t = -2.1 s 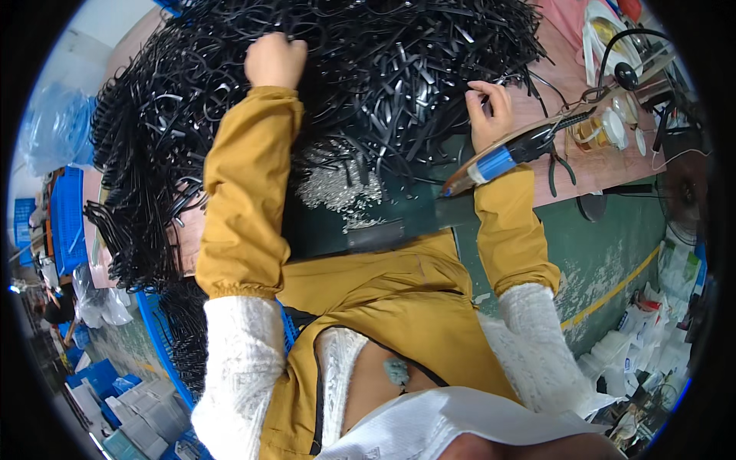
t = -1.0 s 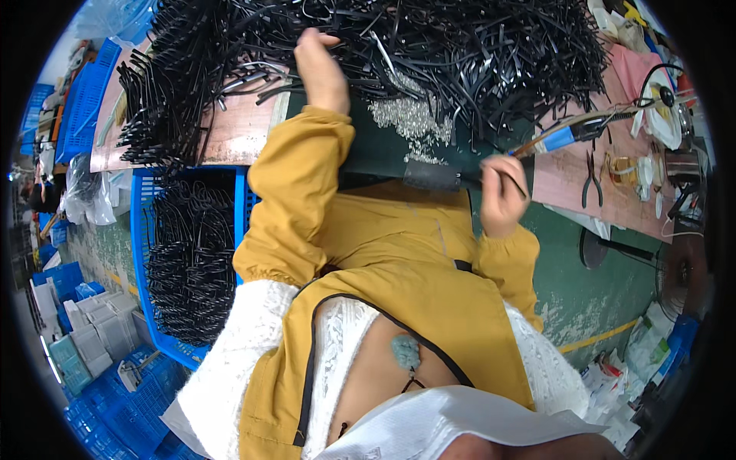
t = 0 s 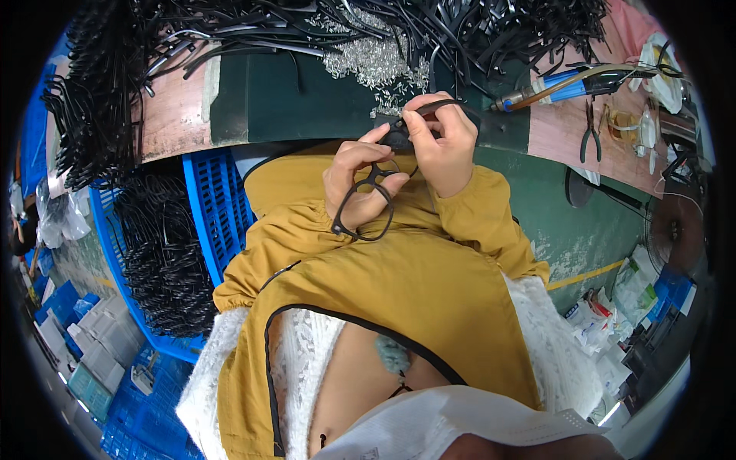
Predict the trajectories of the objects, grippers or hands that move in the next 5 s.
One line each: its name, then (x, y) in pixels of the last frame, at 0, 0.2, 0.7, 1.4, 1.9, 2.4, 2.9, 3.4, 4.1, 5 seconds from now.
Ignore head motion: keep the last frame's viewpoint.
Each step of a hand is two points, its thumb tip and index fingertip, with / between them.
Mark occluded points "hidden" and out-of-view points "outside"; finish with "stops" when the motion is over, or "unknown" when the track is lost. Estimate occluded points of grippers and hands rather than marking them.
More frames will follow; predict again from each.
blue and black electric screwdriver: (563, 86) (563, 86) (563, 86) (563, 86) (563, 86) (558, 80) (528, 66) (534, 107) (546, 84) (520, 79)
black eyeglass frame front: (375, 175) (315, 138) (312, 133) (394, 180) (394, 179) (395, 165) (416, 189) (416, 191) (412, 195) (391, 187)
black eyeglass temple arm: (439, 105) (403, 127) (402, 170) (370, 225) (402, 219) (361, 279) (331, 236) (317, 212) (317, 234) (470, 180)
black eyeglass temple arm: hidden hidden (396, 63) (457, 105) (440, 95) (393, 84) (375, 95) (374, 103) (390, 101) (429, 275)
left hand: (407, 179)/(378, 147) (330, 130)/(316, 108) (277, 104)/(333, 105) (402, 159)/(427, 157) (406, 157)/(431, 157) (411, 118)/(413, 98) (421, 158)/(436, 158) (423, 155)/(439, 155) (419, 152)/(440, 162) (418, 169)/(423, 160)
right hand: (408, 116)/(411, 112) (416, 117)/(385, 103) (455, 70)/(435, 58) (437, 109)/(438, 103) (421, 104)/(421, 101) (580, 68)/(565, 46) (549, 57)/(524, 31) (512, 101)/(517, 73) (543, 64)/(532, 55) (485, 69)/(494, 81)

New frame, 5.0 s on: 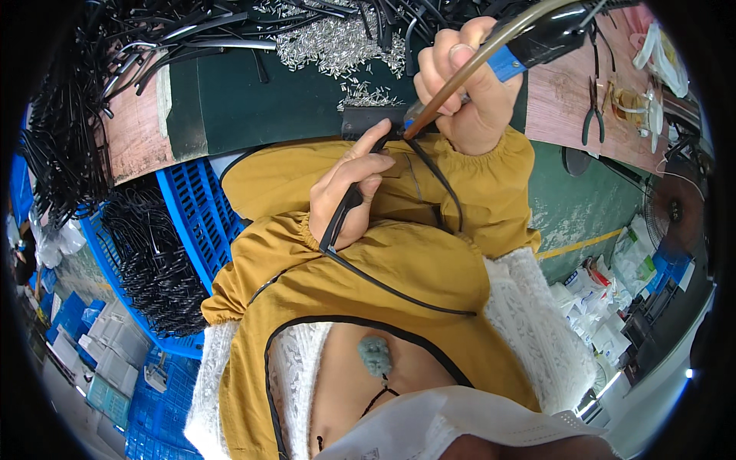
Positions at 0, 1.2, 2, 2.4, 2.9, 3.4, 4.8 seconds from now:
blue and black electric screwdriver: (503, 61) (561, 53) (561, 53) (561, 53) (561, 53) (561, 53) (519, 36)
black eyeglass frame front: (352, 193) (160, 138) stops
black eyeglass frame front: hidden hidden (323, 170) (355, 188) (279, 138) (373, 187) (338, 165)
black eyeglass temple arm: (443, 182) hidden (207, 80) stops
black eyeglass temple arm: (397, 292) hidden (127, 83) stops
black eyeglass temple arm: hidden (587, 153) (444, 87) (437, 106) (369, 167) (386, 235) (318, 275)
black eyeglass temple arm: hidden hidden hidden hidden hidden (430, 97) (247, 74)
right hand: (453, 49)/(468, 63) (603, 137)/(610, 131) (392, 99)/(394, 89) (382, 107)/(384, 101) outside (399, 109)/(401, 97) (552, 9)/outside

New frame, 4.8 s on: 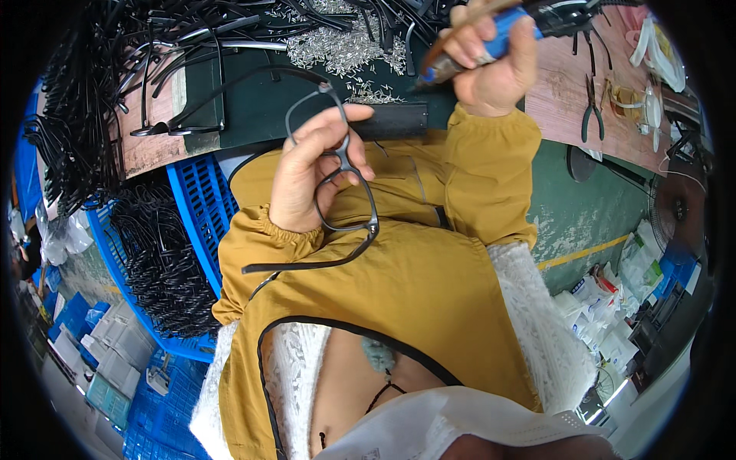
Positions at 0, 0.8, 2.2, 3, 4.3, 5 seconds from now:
blue and black electric screwdriver: (506, 31) (490, 94) (508, 44) (481, 94) (471, 48) (562, 66)
black eyeglass frame front: (343, 158) (382, 187) (357, 151) (379, 190) (350, 188) (129, 234)
black eyeglass temple arm: (322, 263) (286, 211) (329, 248) (289, 224) (434, 168) hidden
black eyeglass temple arm: (259, 72) (332, 91) (272, 48) (325, 98) (390, 283) hidden
left hand: (334, 123)/(365, 111) (389, 148)/(406, 144) (346, 102)/(379, 110) (388, 150)/(402, 150) (371, 167)/(378, 156) (144, 214)/(126, 207)
right hand: (536, 5)/outside (502, 97)/(483, 55) (513, 27)/(491, 31) (467, 86)/(476, 70) (464, 39)/(448, 33) (570, 45)/(555, 43)

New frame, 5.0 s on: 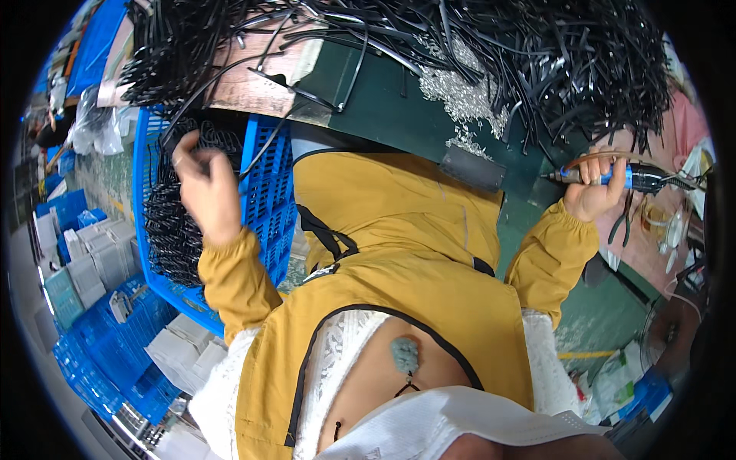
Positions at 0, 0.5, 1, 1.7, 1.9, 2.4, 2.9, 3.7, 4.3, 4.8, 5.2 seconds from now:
black eyeglass frame front: (205, 155) hidden hidden (298, 69) stops
black eyeglass frame front: hidden hidden hidden (406, 101) (415, 118) (395, 97) (431, 140) (432, 193) (394, 143) (392, 142) (441, 205)
black eyeglass temple arm: hidden hidden hidden (602, 122) (596, 129) (610, 191) (535, 164) (518, 159) (471, 207) (468, 204) (438, 239)
black eyeglass temple arm: hidden hidden hidden hidden hidden hidden hidden hidden hidden (491, 46) (530, 170)
left hand: (220, 146)/(204, 131) (314, 46)/(305, 53) outside (392, 78)/(410, 77) (404, 121)/(395, 131) (359, 82)/(383, 96) (432, 130)/(436, 125) (457, 211)/(440, 174) (391, 112)/(415, 112) (377, 102)/(415, 111) (450, 171)/(473, 203)
right hand: (626, 158)/(616, 154) (587, 125)/(598, 111) (586, 122)/(587, 117) (624, 133)/(623, 125) (599, 124)/(600, 120) (589, 189)/(588, 187) (489, 157)/(491, 149) (480, 153)/(480, 148) (476, 26)/(458, 9) (464, 14)/(464, 0) (498, 163)/(496, 162)

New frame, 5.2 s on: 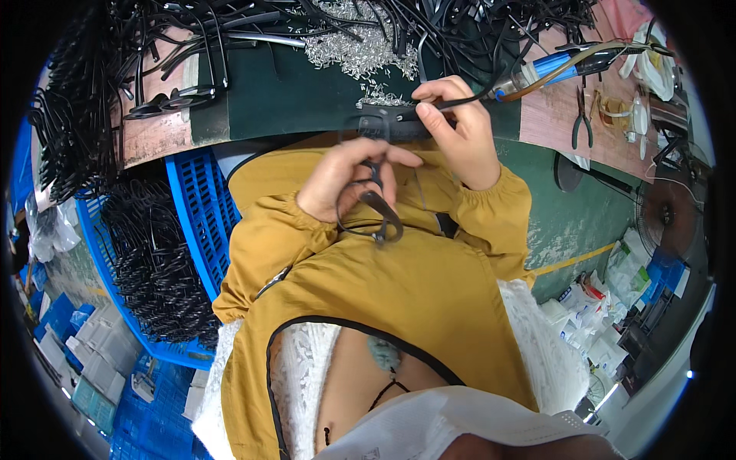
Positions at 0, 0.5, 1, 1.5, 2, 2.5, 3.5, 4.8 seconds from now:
blue and black electric screwdriver: (555, 67) (555, 67) (555, 67) (552, 77) (500, 38) (497, 93) (491, 39) (492, 64)
black eyeglass frame front: (375, 172) (379, 176) (381, 174) (363, 135) (383, 185) (394, 186) (335, 118) (369, 190)
black eyeglass temple arm: (385, 209) (377, 217) (391, 188) (371, 168) (374, 194) (371, 200) (328, 114) (431, 157)
black eyeglass temple arm: (460, 101) (441, 98) (420, 94) (349, 55) (317, 88) (331, 101) (257, 165) (419, 266)
left hand: (371, 134)/(409, 158) (386, 152)/(414, 147) (388, 152)/(416, 147) (357, 97)/(375, 86) (381, 148)/(401, 144) (400, 150)/(407, 150) (345, 139)/(344, 81) (368, 180)/(389, 159)
right hand: (422, 107)/(420, 106) (412, 102)/(409, 97) (402, 107)/(400, 96) (568, 58)/(549, 41) (526, 14)/(497, 3) (518, 106)/(497, 61) (518, 0)/outside (505, 31)/(479, 18)

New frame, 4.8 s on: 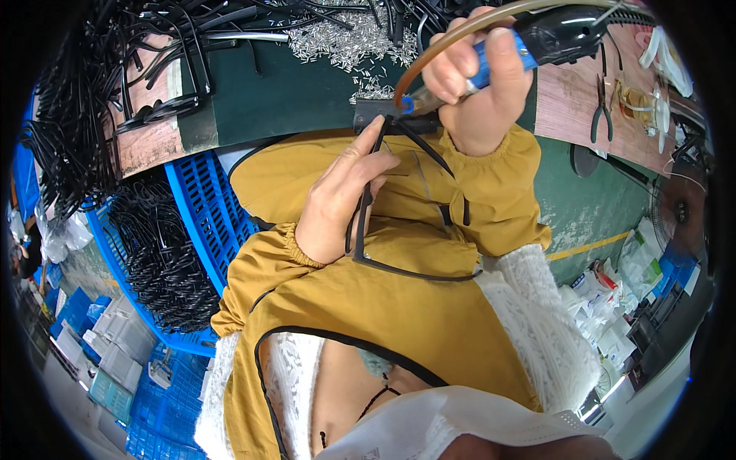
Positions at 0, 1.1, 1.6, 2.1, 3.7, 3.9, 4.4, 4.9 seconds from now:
blue and black electric screwdriver: (500, 60) (568, 46) (574, 58) stops
black eyeglass frame front: (367, 193) (124, 131) hidden hidden (145, 131) stops
black eyeglass frame front: hidden hidden hidden hidden (274, 130) (352, 163) (385, 178) (374, 153)
black eyeglass temple arm: hidden hidden hidden (550, 62) (374, 164) (343, 236) (395, 190) (390, 144)
black eyeglass temple arm: hidden hidden hidden hidden hidden (443, 79) (434, 84) (392, 56)
left hand: (366, 181)/(387, 160) (122, 130)/(91, 130) outside unknown
right hand: (517, 13)/outside (588, 51)/(554, 21) (538, 29)/(538, 22) (545, 56)/(545, 62) (324, 25)/(324, 23) (407, 89)/(407, 83) (403, 100)/(405, 99) (604, 96)/(601, 73)

